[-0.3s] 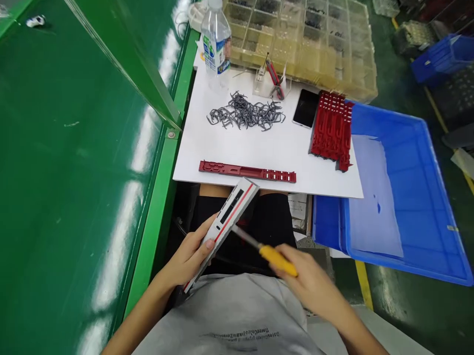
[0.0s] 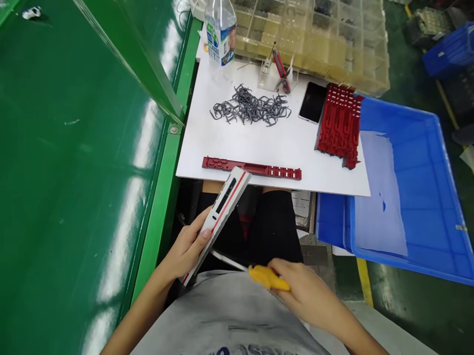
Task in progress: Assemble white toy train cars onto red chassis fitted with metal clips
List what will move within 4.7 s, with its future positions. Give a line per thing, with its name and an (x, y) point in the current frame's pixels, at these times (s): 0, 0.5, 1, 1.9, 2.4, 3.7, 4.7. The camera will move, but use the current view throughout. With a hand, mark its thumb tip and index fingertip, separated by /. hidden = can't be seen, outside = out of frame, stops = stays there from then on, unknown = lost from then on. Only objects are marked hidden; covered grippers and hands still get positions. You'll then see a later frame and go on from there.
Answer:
white toy train car with red stripe: (216, 224) (217, 225) (205, 225) (232, 246) (252, 226) (291, 175) (277, 247)
yellow air blow gun: (268, 278) (270, 277) (247, 192) hidden hidden hidden hidden
left hand: (209, 226)/(216, 205) (212, 228)/(218, 205) (185, 231)/(208, 201) (228, 261)/(231, 247) (246, 233)/(248, 216) (263, 175)/(270, 165) (234, 275)/(246, 239)

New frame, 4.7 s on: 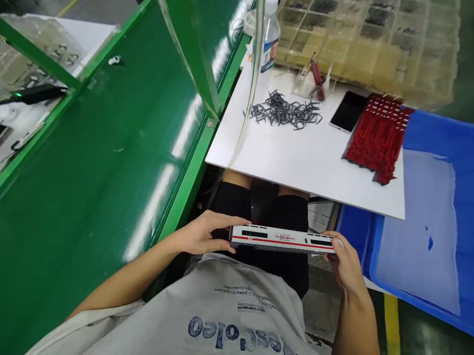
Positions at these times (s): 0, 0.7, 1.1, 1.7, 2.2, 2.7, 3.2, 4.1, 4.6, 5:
white toy train car with red stripe: (282, 240) (254, 252) (247, 244) (210, 213) (216, 209) (216, 211) (217, 208) (224, 214) (233, 221) (237, 226)
dark U-shaped clip: hidden hidden hidden hidden hidden (311, 121) (309, 137) (303, 147) (260, 184) (266, 191)
left hand: (237, 247)/(253, 220) (218, 252)/(234, 232) (214, 246)/(225, 221) (227, 216)/(217, 214) (218, 212)/(225, 212) (228, 211)/(228, 208) (232, 208)/(228, 207) (238, 220)/(233, 217) (246, 232)/(241, 227) (248, 239)/(244, 233)
right hand: (327, 234)/(319, 235) (272, 268)/(277, 243) (269, 264)/(278, 240) (299, 146)/(297, 144) (313, 106)/(310, 112) (312, 121)/(313, 127) (296, 159)/(296, 152) (302, 151)/(293, 150) (262, 203)/(245, 194) (268, 208)/(254, 199)

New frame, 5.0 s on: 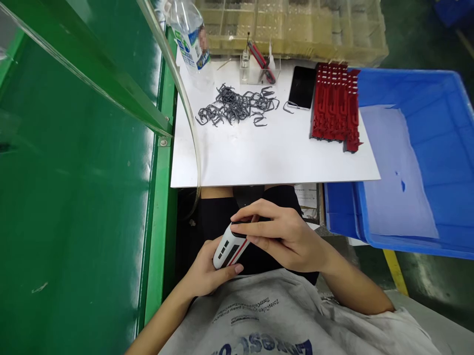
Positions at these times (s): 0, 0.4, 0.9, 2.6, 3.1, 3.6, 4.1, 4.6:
white toy train car with red stripe: (228, 252) (229, 255) (244, 259) (175, 265) (196, 258) (212, 252) (227, 247) (240, 319)
dark U-shaped clip: (236, 229) (242, 228) (276, 237) hidden hidden hidden hidden hidden
dark U-shaped clip: hidden hidden hidden hidden (265, 117) (271, 134) (243, 229) outside
left hand: (243, 265)/(238, 256) (246, 266)/(239, 261) (258, 271)/(253, 268) (122, 308)/(165, 275) unknown
right hand: (249, 234)/(229, 234) (249, 247)/(233, 230) (281, 263)/(264, 247) (239, 221)/(231, 189) (266, 122)/(264, 127) (272, 135)/(273, 131) (254, 233)/(235, 222) outside

